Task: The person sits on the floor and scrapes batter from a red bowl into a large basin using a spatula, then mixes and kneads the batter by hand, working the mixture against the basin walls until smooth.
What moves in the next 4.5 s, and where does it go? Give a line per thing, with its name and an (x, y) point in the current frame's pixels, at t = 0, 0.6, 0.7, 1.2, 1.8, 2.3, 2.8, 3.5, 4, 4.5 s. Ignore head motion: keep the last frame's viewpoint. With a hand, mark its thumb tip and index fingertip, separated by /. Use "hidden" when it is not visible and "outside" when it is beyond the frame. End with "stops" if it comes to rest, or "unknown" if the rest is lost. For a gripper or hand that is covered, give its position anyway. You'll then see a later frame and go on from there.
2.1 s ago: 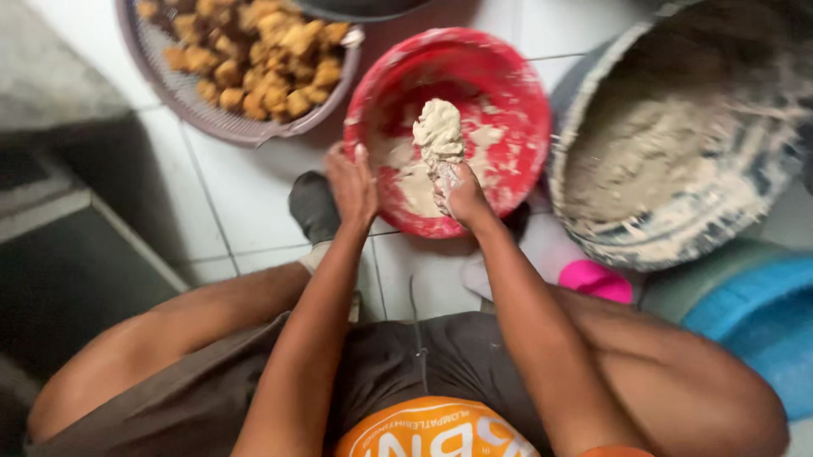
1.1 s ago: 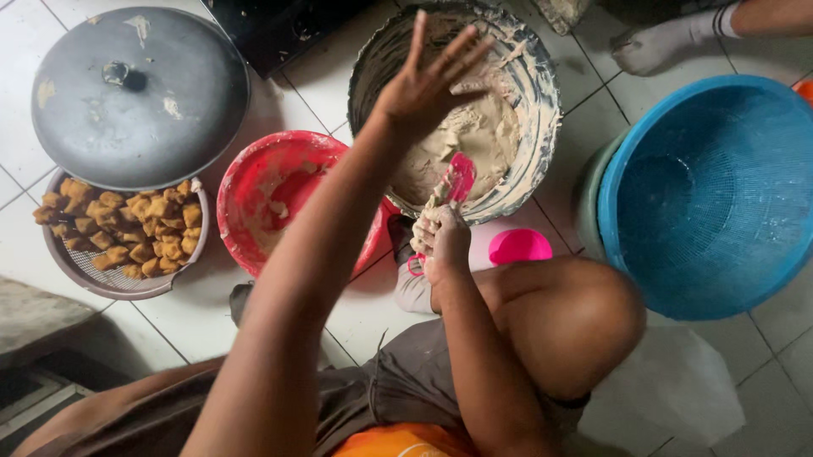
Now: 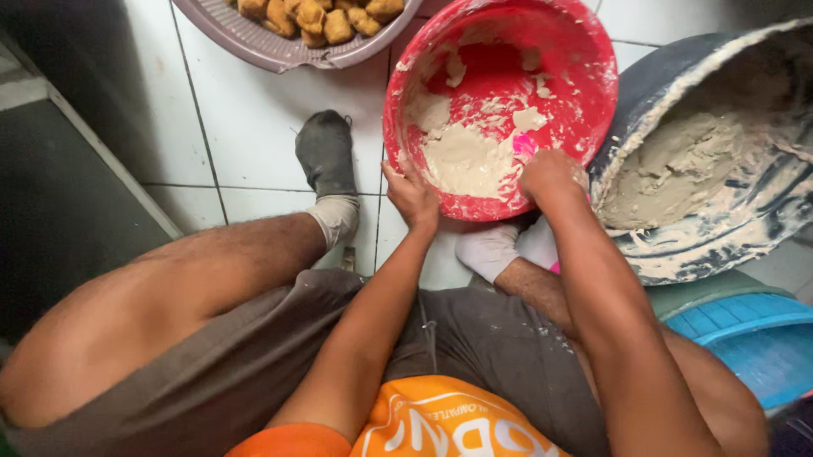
red plastic bowl: (500, 104) (514, 118) (514, 120) (510, 122) (502, 113) (495, 105) (495, 105) (495, 105) (500, 106) (498, 99)
pink spatula: (528, 152) (519, 179) (517, 178) (478, 189) (449, 159) (567, 167) (636, 275) (644, 249) (550, 165) (508, 118)
left hand: (404, 152)/(394, 152) (410, 169)/(408, 174) (409, 169)/(407, 173) (404, 169)/(397, 168) (393, 156)/(396, 158) (510, 181)/(557, 157) (689, 220)/(742, 252) (718, 189)/(761, 209) (436, 78)/(455, 35) (410, 171)/(397, 149)
right hand: (536, 174)/(542, 171) (504, 212)/(509, 212) (498, 205)/(505, 205) (484, 194)/(491, 192) (452, 169)/(447, 160) (561, 166)/(561, 158) (651, 254)/(648, 272) (636, 248)/(634, 263) (544, 172)/(538, 173) (512, 137)/(512, 142)

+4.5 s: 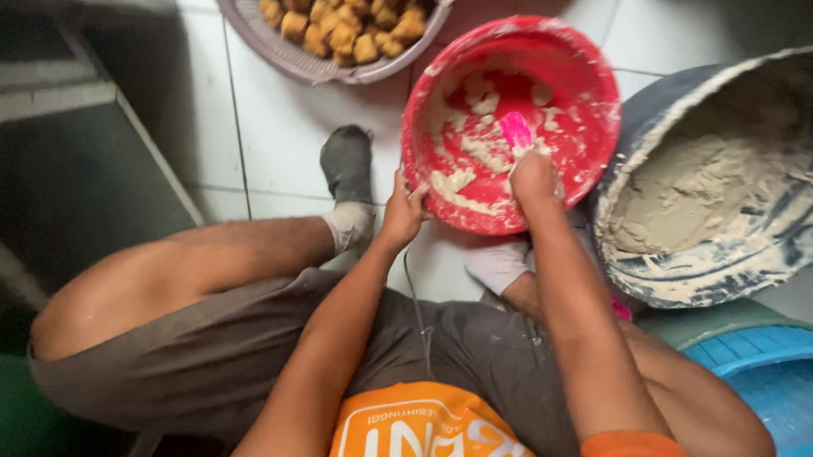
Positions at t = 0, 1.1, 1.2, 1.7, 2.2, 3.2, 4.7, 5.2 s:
red plastic bowl: (511, 124) (510, 123) (511, 125) (512, 135) (515, 135) (543, 152) (509, 140) (506, 150)
pink spatula: (521, 143) (462, 172) (500, 150) (488, 134) (447, 193) (646, 266) (535, 159) (447, 178)
left hand: (426, 185)/(415, 166) (459, 221)/(463, 221) (440, 207)/(445, 213) (404, 152)/(402, 150) (403, 151)/(408, 157) (648, 236)/(696, 275) (402, 156)/(386, 135) (406, 155)/(403, 143)
right hand: (524, 161)/(524, 167) (459, 191)/(458, 184) (492, 165)/(492, 159) (490, 161)/(501, 141) (440, 195)/(438, 189) (638, 259)/(629, 281) (518, 162)/(526, 166) (436, 194)/(434, 190)

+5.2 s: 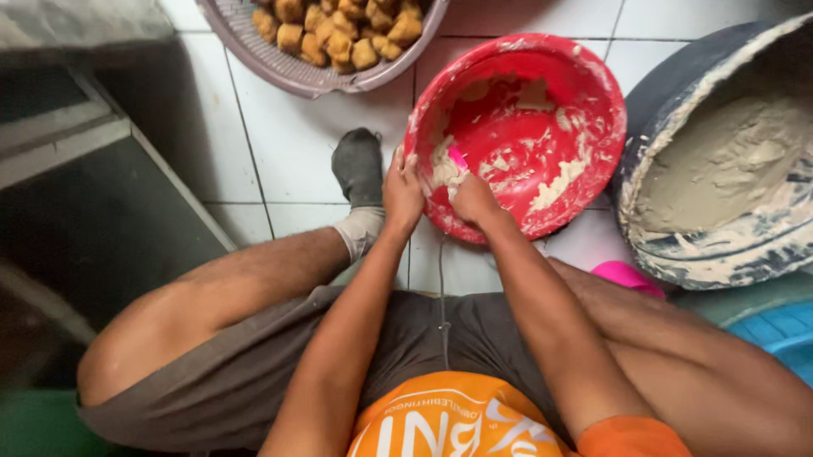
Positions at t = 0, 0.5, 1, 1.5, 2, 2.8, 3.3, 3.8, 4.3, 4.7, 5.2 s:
red plastic bowl: (516, 137) (522, 115) (528, 104) (527, 117) (525, 115) (524, 121) (524, 122) (539, 93) (539, 93) (539, 93) (524, 80)
pink spatula: (459, 168) (521, 125) (534, 78) (451, 152) (479, 161) (518, 182) (473, 121) (497, 149) (624, 254) (691, 302) (577, 223)
left hand: (413, 151)/(409, 138) (438, 187)/(425, 175) (416, 136)/(403, 120) (418, 139)/(410, 128) (418, 137)/(409, 124) (423, 141)/(410, 135) (420, 149)/(405, 145) (434, 143)/(406, 117) (647, 221)/(700, 262) outside (448, 86)/(446, 39)
right hand: (449, 185)/(447, 181) (494, 147)/(499, 139) (524, 82)/(527, 92) (443, 168)/(439, 166) (480, 187)/(488, 182) (517, 153)/(512, 155) (462, 127)/(467, 129) (482, 155)/(486, 159) (613, 247)/(620, 257) (664, 297)/(666, 302) (555, 215)/(562, 209)

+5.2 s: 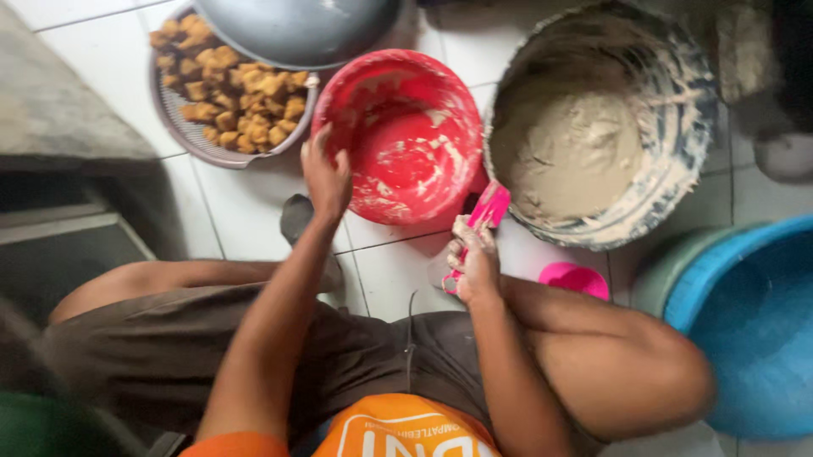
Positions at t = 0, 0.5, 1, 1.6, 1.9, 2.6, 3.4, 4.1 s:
red plastic bowl: (398, 137) (405, 139) (401, 164) (400, 152) (416, 166) (418, 175) (418, 181) (420, 190)
pink spatula: (480, 228) (466, 215) (484, 190) (444, 170) (427, 172) (375, 224) (380, 215) (438, 187)
left hand: (341, 151)/(328, 122) (370, 190)/(352, 175) (342, 205)/(312, 202) (333, 198)/(319, 187) (340, 200)/(339, 199) (353, 231)/(350, 228) (332, 214)/(336, 205) (374, 260)/(350, 252)
right hand: (459, 226)/(464, 221) (436, 207)/(453, 204) (459, 204)/(480, 197) (445, 182)/(453, 179) (423, 186)/(428, 190) (361, 224)/(363, 237) (374, 224)/(379, 224) (428, 186)/(426, 192)

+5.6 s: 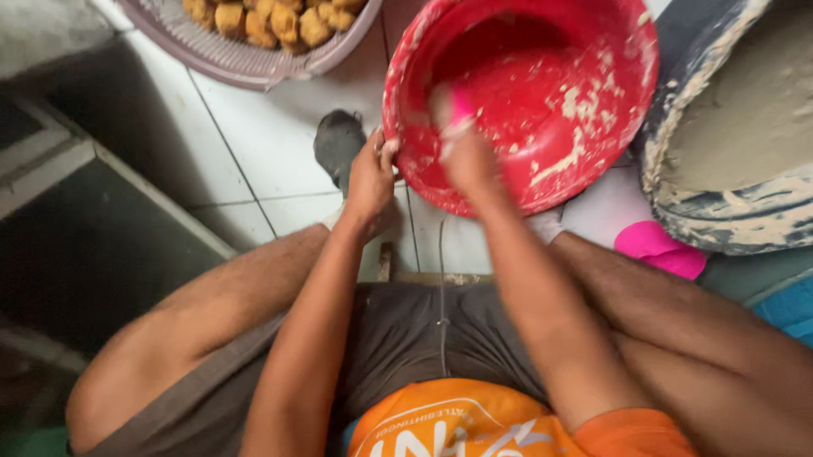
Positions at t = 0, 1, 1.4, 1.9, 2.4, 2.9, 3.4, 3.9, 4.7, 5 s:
red plastic bowl: (521, 95) (521, 72) (518, 66) (511, 53) (520, 67) (520, 67) (520, 67) (514, 103) (515, 99) (517, 85)
pink spatula: (459, 117) (547, 38) (428, 84) (504, 78) (701, 239) (741, 270) (524, 147) (542, 115) (436, 144) (512, 112)
left hand: (392, 142)/(396, 128) (383, 114)/(380, 87) (384, 109)/(384, 85) (396, 98)/(373, 52) (712, 204)/(777, 242) outside (392, 100)/(358, 84) (409, 138)/(385, 117) (402, 138)/(392, 109) (405, 146)/(397, 128)
right hand: (452, 139)/(454, 131) (518, 57)/(519, 59) (408, 77)/(420, 79) (500, 80)/(489, 106) (711, 236)/(683, 260) (753, 269)/(723, 273) (514, 137)/(520, 151) (522, 103)/(520, 101) (426, 145)/(425, 158) (499, 125)/(497, 122)

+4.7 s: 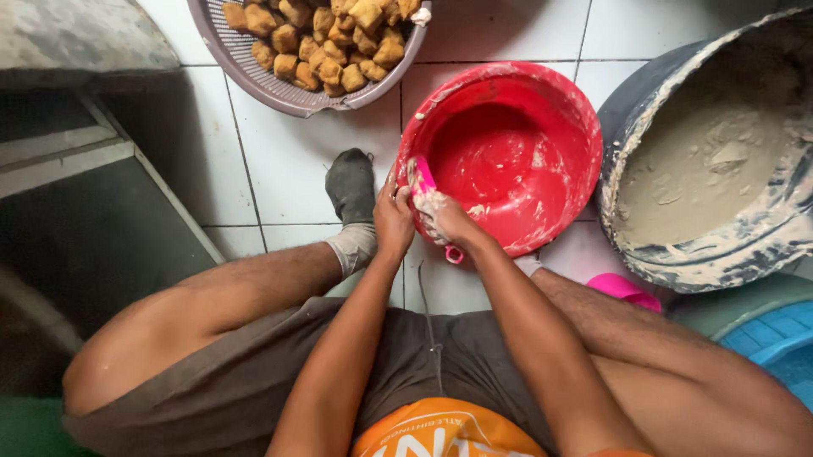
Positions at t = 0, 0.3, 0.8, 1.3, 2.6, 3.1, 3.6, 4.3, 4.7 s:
red plastic bowl: (499, 159) (500, 151) (497, 152) (503, 158) (491, 138) (480, 139) (714, 281) hidden hidden
pink spatula: (429, 197) (494, 176) (445, 216) (592, 205) (523, 225) (524, 227) outside outside outside
left hand: (402, 187)/(396, 163) (404, 194)/(396, 181) (418, 206)/(421, 197) (503, 200)/(560, 177) (454, 161)/(475, 117) (434, 249)/(446, 213) (388, 179)/(480, 42) (428, 134)/(438, 65) (455, 170)/(465, 119)
right hand: (420, 197)/(419, 208) (483, 186)/(481, 184) (425, 214)/(437, 230) (585, 198)/(580, 215) (495, 217)/(509, 210) (497, 209)/(500, 208) (742, 409)/(755, 379) outside outside

